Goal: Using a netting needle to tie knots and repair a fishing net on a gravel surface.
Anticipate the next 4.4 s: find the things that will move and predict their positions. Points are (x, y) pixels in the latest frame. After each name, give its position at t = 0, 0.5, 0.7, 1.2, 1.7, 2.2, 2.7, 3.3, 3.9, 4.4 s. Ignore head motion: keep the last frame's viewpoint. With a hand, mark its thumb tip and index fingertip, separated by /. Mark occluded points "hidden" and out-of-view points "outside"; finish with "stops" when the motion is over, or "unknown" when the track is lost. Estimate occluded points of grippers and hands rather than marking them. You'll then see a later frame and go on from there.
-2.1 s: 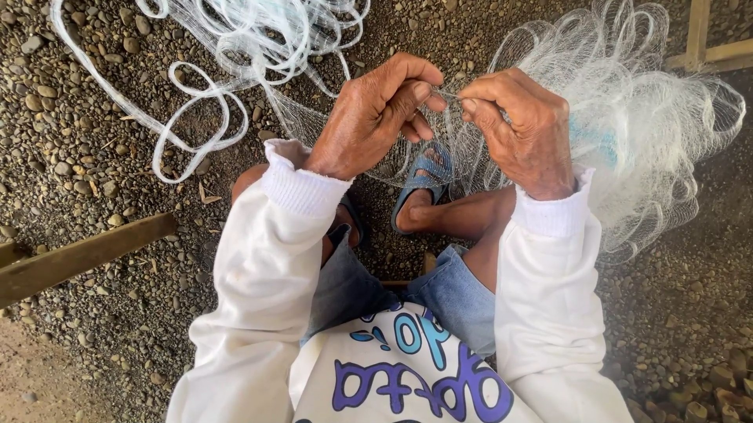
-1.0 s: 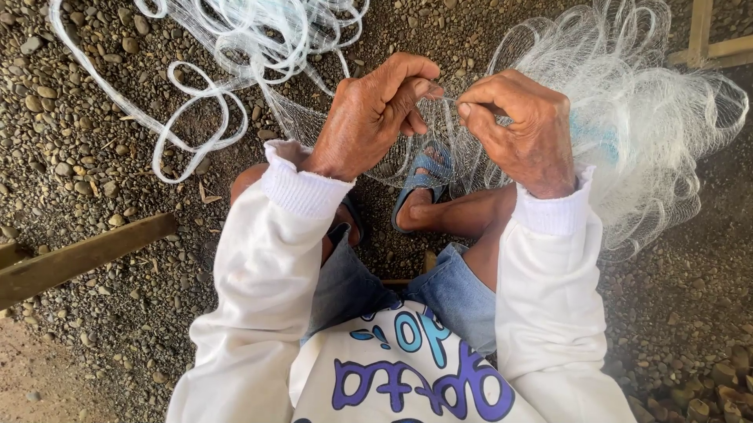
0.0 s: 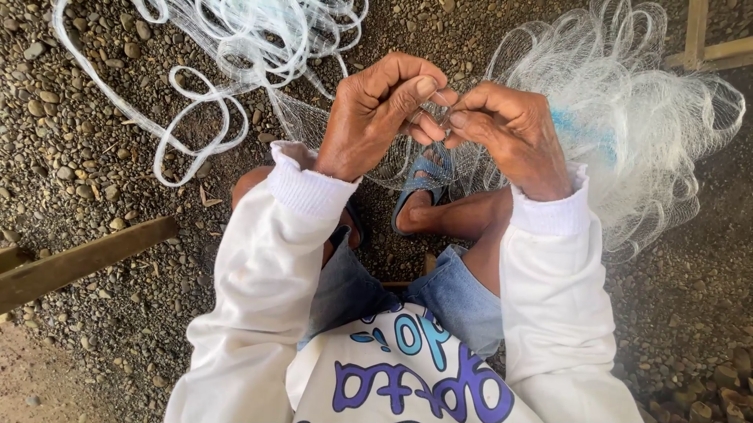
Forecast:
white mesh fishing net: (464, 155) (463, 161) (463, 161) (456, 138) (460, 124) (469, 125) (467, 124) (463, 144) (470, 144) (469, 141)
thin needle-like threading line: (447, 110) (448, 102) (448, 98) (449, 89) (445, 76) (462, 72) (437, 69) (450, 77) (467, 49) (472, 40)
left hand: (429, 84)/(443, 81) (443, 91)/(456, 80) (436, 91)/(454, 82) (420, 75)/(435, 70) (399, 50)/(421, 49) (425, 41)/(432, 36) (427, 50)/(438, 42) (440, 59)/(447, 58) (448, 110)/(456, 93) (446, 119)/(444, 129)
right hand: (452, 120)/(449, 121) (446, 106)/(437, 111) (445, 111)/(437, 113) (472, 111)/(480, 106) (508, 120)/(509, 101) (517, 118)/(515, 112) (506, 117)/(510, 81) (457, 94)/(453, 98) (477, 79)/(475, 82) (487, 69)/(478, 72)

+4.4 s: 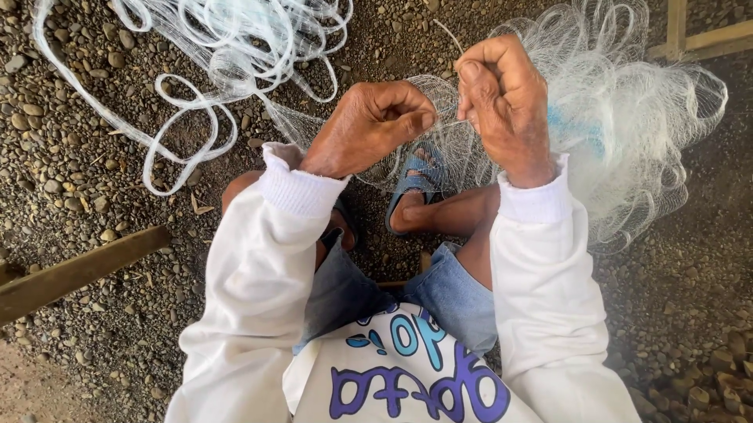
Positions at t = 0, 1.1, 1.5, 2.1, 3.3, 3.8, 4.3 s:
white mesh fishing net: (454, 139) (452, 144) (454, 127) (449, 127) (443, 128) (453, 126) (434, 129)
thin needle-like threading line: (452, 39) (461, 26) (479, 26) (454, 80) (445, 83) (467, 84) (431, 94)
left hand: (431, 118)/(429, 128) (422, 82)/(422, 90) (414, 73)/(414, 86) (413, 73)/(416, 84) (411, 68)/(413, 77) stops
right hand: (468, 66)/(460, 70) (470, 67)/(465, 65) (480, 66)/(478, 65) (473, 90)/(468, 93) (463, 92)/(459, 95) (480, 86)/(478, 87) (460, 95)/(448, 97)

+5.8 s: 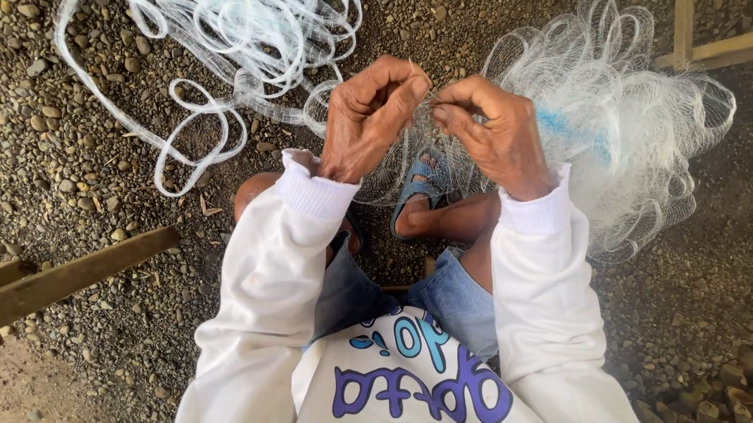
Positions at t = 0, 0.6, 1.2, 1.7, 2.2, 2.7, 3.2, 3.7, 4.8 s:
white mesh fishing net: (452, 150) (451, 135) (454, 162) (450, 162) (451, 153) (461, 147) (466, 141) (474, 154) (447, 153)
thin needle-like threading line: (424, 85) (438, 87) (424, 66) (429, 79) (438, 96) (456, 103) (488, 71) (471, 76) (469, 37)
left hand: (422, 83)/(426, 93) (408, 69)/(411, 83) (421, 78)/(429, 82) (423, 72)/(428, 84) (431, 77)/(432, 88) (443, 115)/(443, 121) (439, 113)/(436, 125) (477, 119)/(440, 140) (431, 108)/(442, 83)
right hand: (436, 109)/(439, 109) (473, 108)/(473, 101) (425, 134)/(420, 89) (442, 113)/(427, 119) (448, 113)/(446, 118) (472, 91)/(462, 96) (506, 70)/(493, 45) (484, 78)/(459, 58) (476, 76)/(469, 74)

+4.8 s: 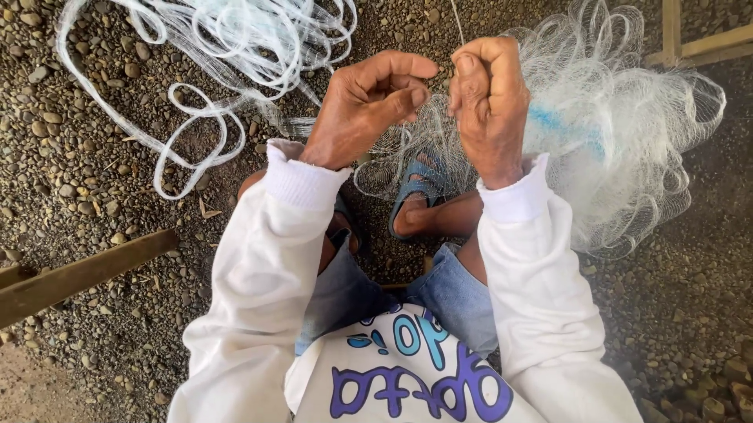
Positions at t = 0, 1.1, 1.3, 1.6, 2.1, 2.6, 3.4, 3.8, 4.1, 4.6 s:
white mesh fishing net: (440, 139) (464, 145) (465, 146) (459, 144) (453, 141) (456, 140) (453, 114) (442, 123) (438, 128) (451, 146)
thin needle-like threading line: (458, 24) (489, 15) (486, 15) (487, 15) (466, 18) (457, 22) (494, 22) (429, 80) (423, 90) (433, 88)
left hand: (423, 95)/(433, 70) (444, 136)/(461, 112) (454, 123)/(459, 123) (438, 110)/(443, 121) (426, 93)/(427, 103) (424, 88)/(427, 100) (407, 81)/(409, 90) (411, 86)/(413, 89) (406, 82)/(411, 83) (425, 94)/(427, 103)
right hand: (466, 60)/(459, 60) (491, 41)/(482, 47) (490, 44)/(480, 50) (489, 45)/(483, 48) (474, 52)/(468, 56) (465, 56)/(460, 62) (481, 55)/(477, 57) (449, 83)/(444, 85) (439, 95)/(434, 101) (442, 107)/(438, 75)

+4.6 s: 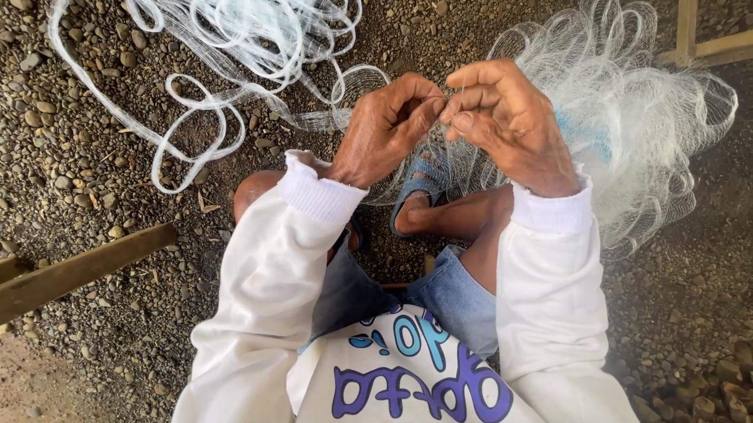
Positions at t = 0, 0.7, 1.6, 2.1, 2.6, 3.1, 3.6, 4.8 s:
white mesh fishing net: (461, 159) (457, 152) (452, 149) (455, 145) (470, 131) (472, 131) (470, 131) (483, 139)
thin needle-like threading line: (445, 98) (446, 106) (436, 97) (441, 93) (478, 98) (541, 78) (558, 63) (454, 109)
left hand: (437, 104)/(438, 113) (434, 99)/(434, 111) (411, 74)/(425, 94) (419, 75)/(427, 99) (446, 115)/(435, 127) (439, 106)/(439, 119) (419, 100)/(440, 108) (438, 119)/(444, 109)
right hand: (454, 119)/(451, 85) (461, 114)/(464, 82) (449, 118)/(450, 95) (462, 116)/(459, 97) (514, 94)/(516, 90) (553, 79)/(553, 67) (560, 65)/(565, 59) (477, 105)/(474, 94)

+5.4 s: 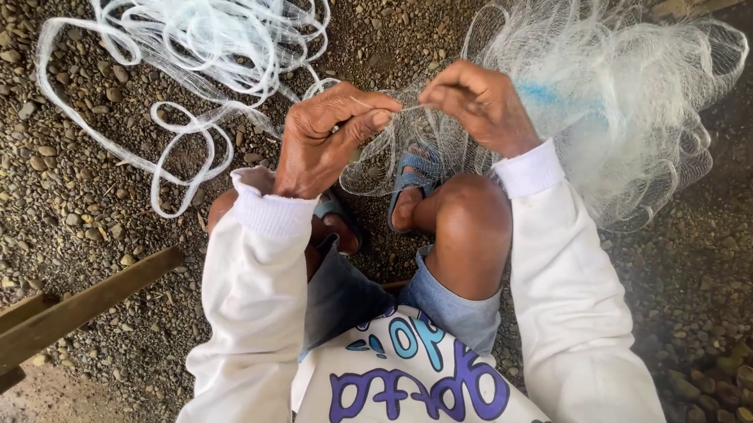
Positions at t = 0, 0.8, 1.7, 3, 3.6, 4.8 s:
white mesh fishing net: (447, 135) (433, 126) (456, 124) (458, 121) stops
thin needle-like threading line: (382, 108) (369, 97) (365, 107) (376, 81) (370, 87) (379, 83)
left hand: (387, 122)/(393, 113) (382, 109)/(390, 97) (384, 121)/(390, 110) (344, 77)/(351, 72) (351, 82)/(358, 79) (350, 79)/(359, 70)
right hand: (430, 96)/(427, 97) (455, 112)/(458, 111) (466, 100)/(451, 89) (492, 89)/(486, 88) (481, 91)/(472, 83) (537, 83)/(534, 81)

